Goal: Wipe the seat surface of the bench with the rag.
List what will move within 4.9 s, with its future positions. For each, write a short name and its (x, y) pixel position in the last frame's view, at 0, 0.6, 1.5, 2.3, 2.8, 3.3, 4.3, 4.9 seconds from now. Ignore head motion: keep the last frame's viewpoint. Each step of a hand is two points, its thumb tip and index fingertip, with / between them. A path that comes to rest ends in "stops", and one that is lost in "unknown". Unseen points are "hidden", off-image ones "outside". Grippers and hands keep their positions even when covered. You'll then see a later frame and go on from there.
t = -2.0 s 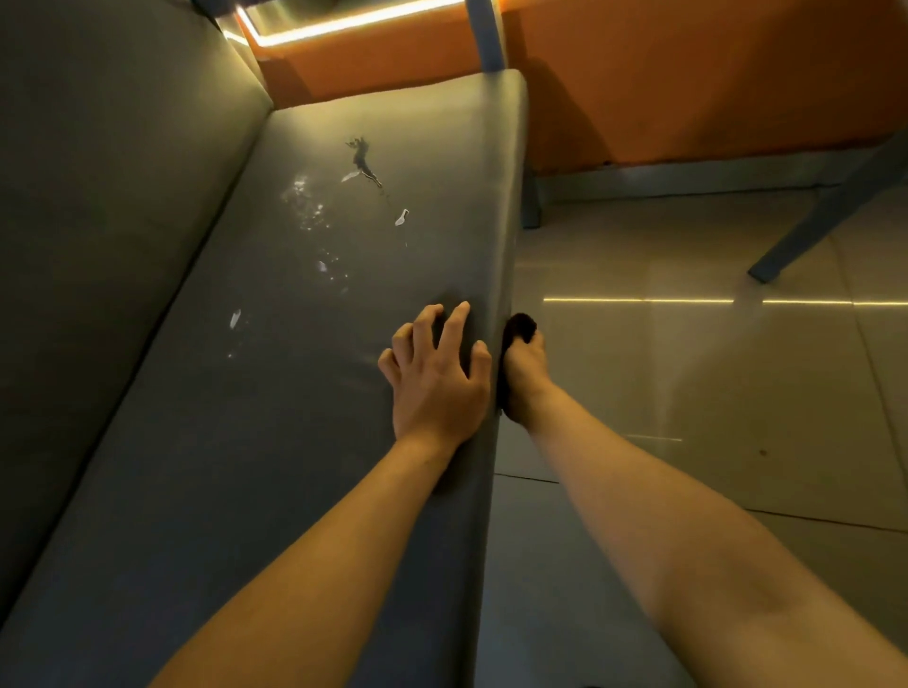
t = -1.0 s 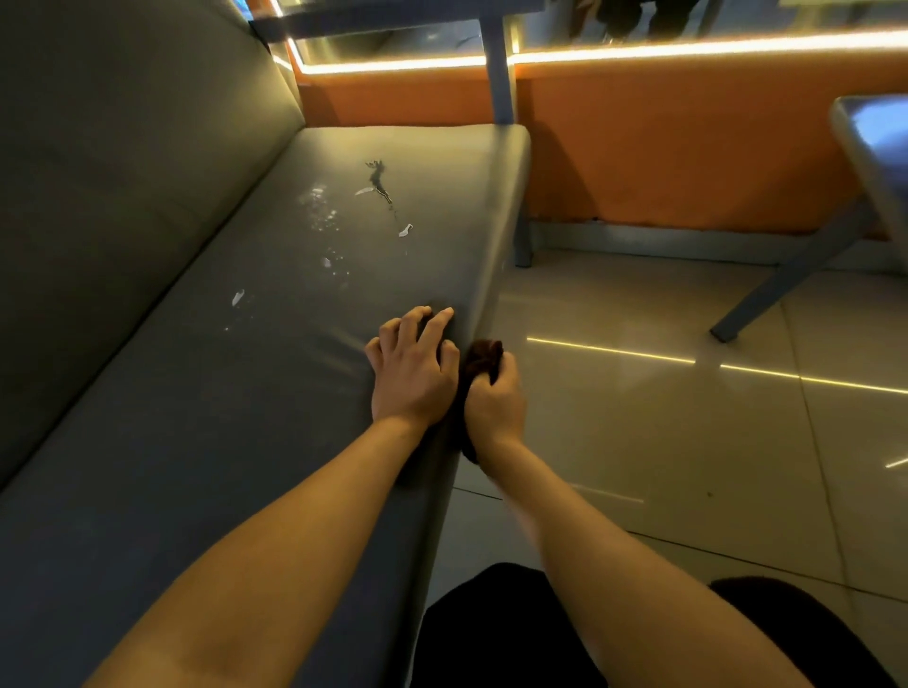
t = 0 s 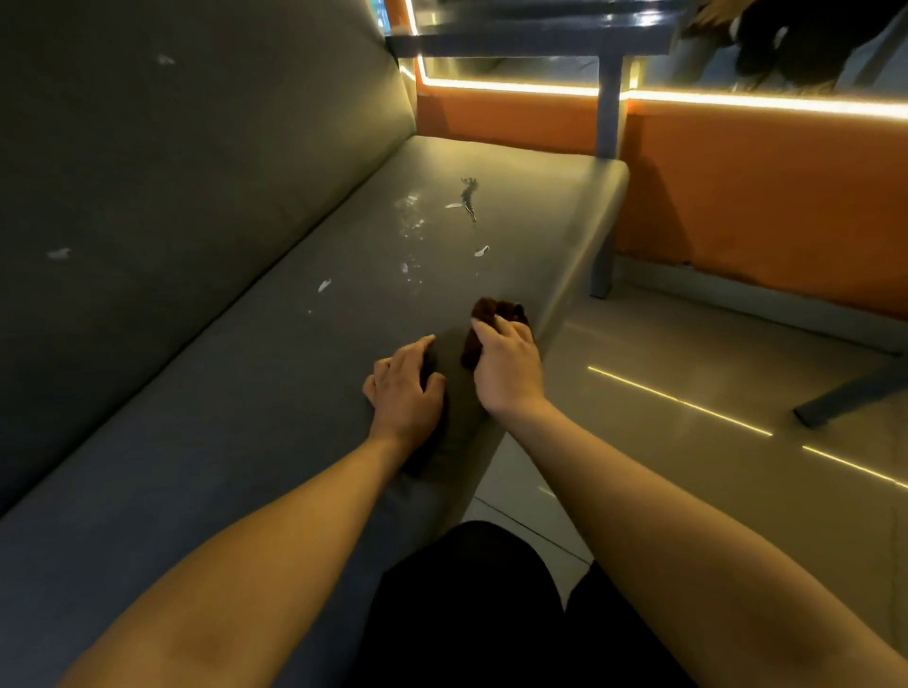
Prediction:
dark brown rag: (491, 321) (379, 309) (299, 294) (351, 301) (334, 288) (311, 281) (355, 299) (283, 282)
left hand: (434, 372)/(427, 335) (397, 326)/(376, 300) (319, 310)/(315, 284) (337, 303)/(344, 284) (336, 297)/(347, 282) (302, 284)/(292, 264) (349, 301)/(355, 281) (268, 283)/(262, 264)
right hand: (489, 350)/(477, 314) (386, 298)/(370, 278) (356, 308)/(347, 302) (365, 318)/(363, 306) (364, 316)/(364, 304) (363, 317)/(362, 307) (362, 316)/(363, 307) (355, 314)/(356, 301)

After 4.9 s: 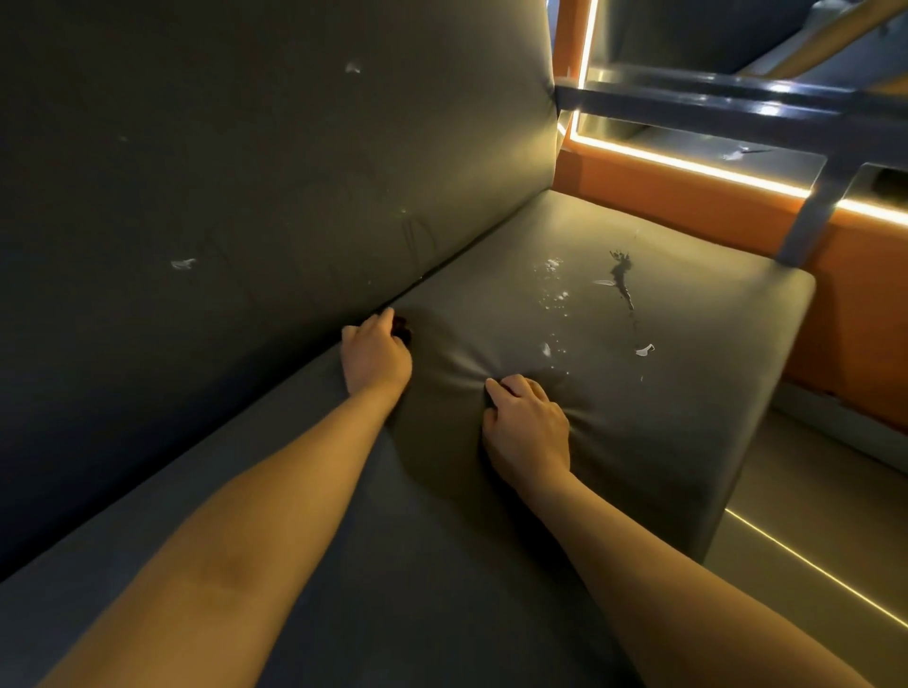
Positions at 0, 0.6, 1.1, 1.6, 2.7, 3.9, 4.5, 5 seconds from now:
dark brown rag: (399, 331) (430, 342) (465, 354) (558, 409) (771, 495) (730, 463) (769, 431) (750, 470)
left hand: (384, 330)/(379, 305) (411, 346)/(423, 319) (449, 353)/(454, 326) (540, 404)/(557, 377) (770, 465)/(786, 455) (743, 463)/(742, 418) stops
right hand: (491, 398)/(487, 377) (497, 405)/(492, 384) (508, 402)/(497, 397) (581, 452)/(572, 412) (776, 488)/(802, 464) (739, 463)/(731, 439) (771, 424)/(774, 413) (745, 460)/(745, 445)

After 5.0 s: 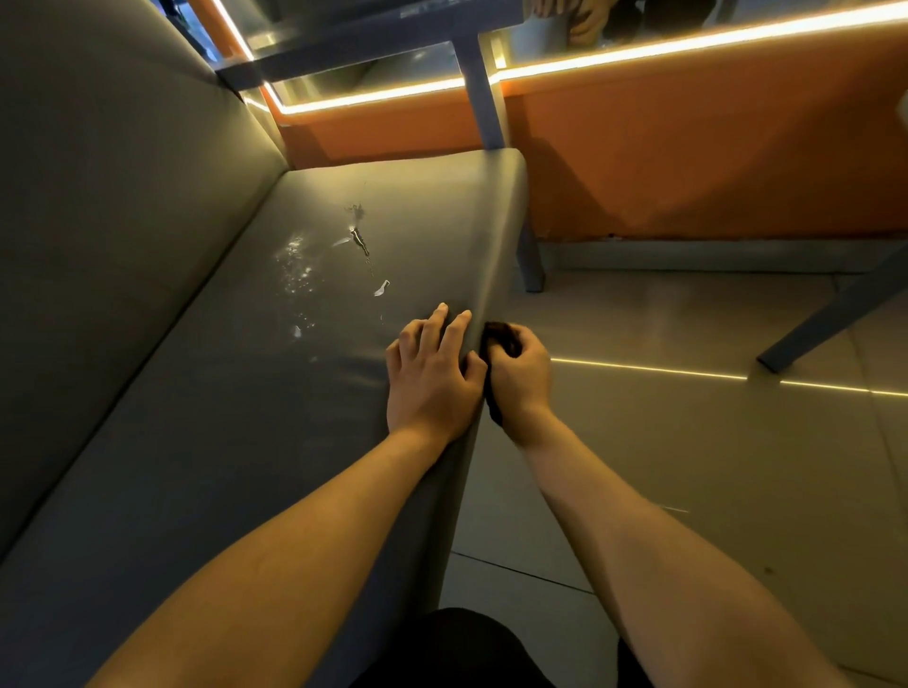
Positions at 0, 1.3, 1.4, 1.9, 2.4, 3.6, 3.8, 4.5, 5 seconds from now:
dark brown rag: (497, 348) (498, 317) (501, 316) (503, 320) (498, 359) (481, 392) (502, 324) (390, 347) (237, 364)
left hand: (470, 353)/(461, 313) (468, 349)/(460, 313) (468, 349)/(459, 313) (467, 349)/(459, 313) (454, 345)/(458, 316) (424, 357)/(448, 319) (398, 364)/(417, 325) (390, 384)/(376, 344) (213, 386)/(213, 351)
right hand: (487, 342)/(486, 329) (500, 315)/(498, 296) (499, 316)/(499, 297) (499, 325)/(502, 302) (496, 363)/(496, 342) (486, 405)/(474, 373) (503, 341)/(498, 307) (399, 346)/(378, 328) (299, 358)/(289, 348)

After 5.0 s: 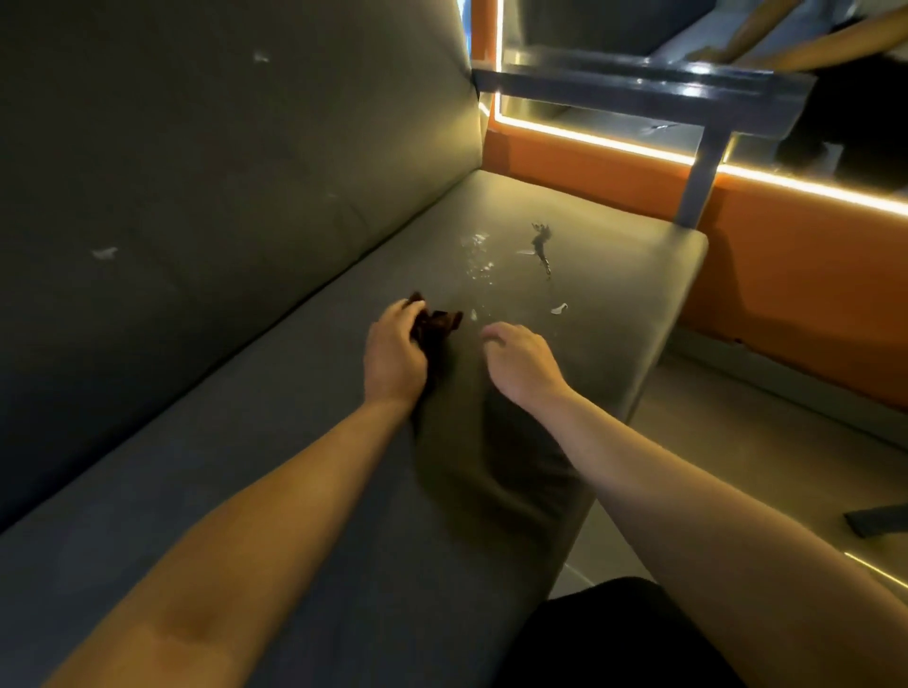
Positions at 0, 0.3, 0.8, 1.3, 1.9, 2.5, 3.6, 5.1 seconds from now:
dark brown rag: (430, 323) (406, 292) (480, 321) (490, 318) (473, 306) (461, 299) (495, 339) (644, 393)
left hand: (407, 333)/(414, 304) (406, 301)/(391, 278) (479, 328)/(481, 307) (484, 324)/(488, 302) (470, 308)/(467, 291) (458, 307)/(453, 290) (520, 326)/(516, 311) (631, 369)/(660, 368)
right hand: (495, 343)/(480, 329) (494, 358)/(489, 347) (510, 358)/(505, 353) (511, 362)/(505, 356) (529, 362)/(522, 356) (530, 361)/(522, 356) (562, 345)/(547, 345) (657, 400)/(669, 383)

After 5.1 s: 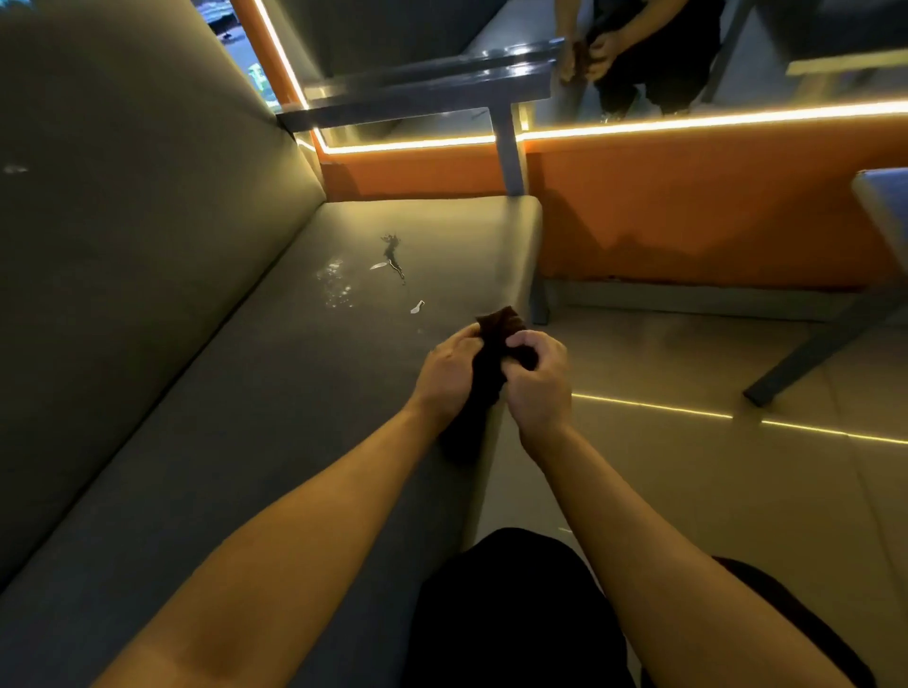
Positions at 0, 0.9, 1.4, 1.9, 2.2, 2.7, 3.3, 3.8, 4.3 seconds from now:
dark brown rag: (492, 357) (515, 333) (514, 361) (514, 378) (523, 329) (508, 347) (367, 320) (335, 309) (393, 313)
left hand: (474, 340)/(499, 330) (495, 357)/(480, 323) (493, 355)/(481, 322) (493, 356)/(481, 322) (493, 354)/(481, 322) (486, 351)/(481, 325) (363, 315)/(371, 310) (350, 317)/(339, 304) (406, 326)/(412, 300)
right hand: (507, 360)/(507, 341) (519, 325)/(515, 310) (512, 367)/(509, 350) (516, 385)/(511, 376) (525, 345)/(523, 321) (514, 359)/(504, 345) (370, 333)/(353, 316) (411, 345)/(406, 340) (449, 337)/(459, 313)

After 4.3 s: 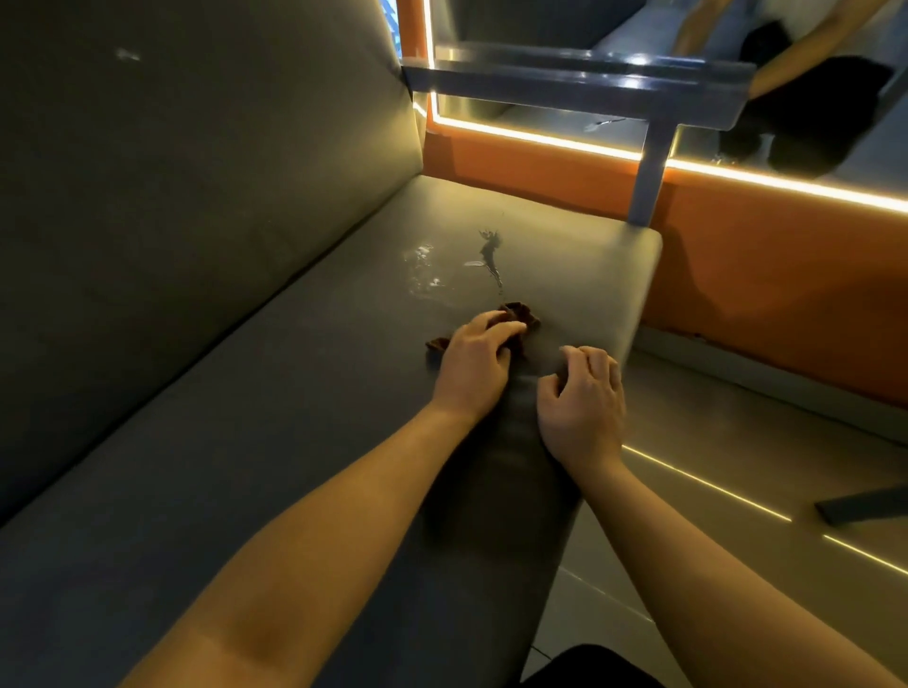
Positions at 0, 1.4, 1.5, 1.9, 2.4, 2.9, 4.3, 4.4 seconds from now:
dark brown rag: (492, 328) (551, 343) (557, 351) (512, 306) (558, 364) (524, 312) (607, 346) (611, 337)
left hand: (503, 346)/(517, 320) (554, 348)/(575, 341) (571, 363)/(585, 348) (501, 315)/(508, 303) (568, 388)/(569, 365) (546, 328)/(545, 312) (604, 362)/(620, 348) (612, 352)/(626, 339)
right hand: (550, 374)/(566, 349) (581, 374)/(593, 343) (583, 368)/(594, 345) (586, 378)/(583, 349) (594, 381)/(607, 352) (594, 380)/(602, 349) (623, 382)/(614, 379) (632, 364)/(621, 363)

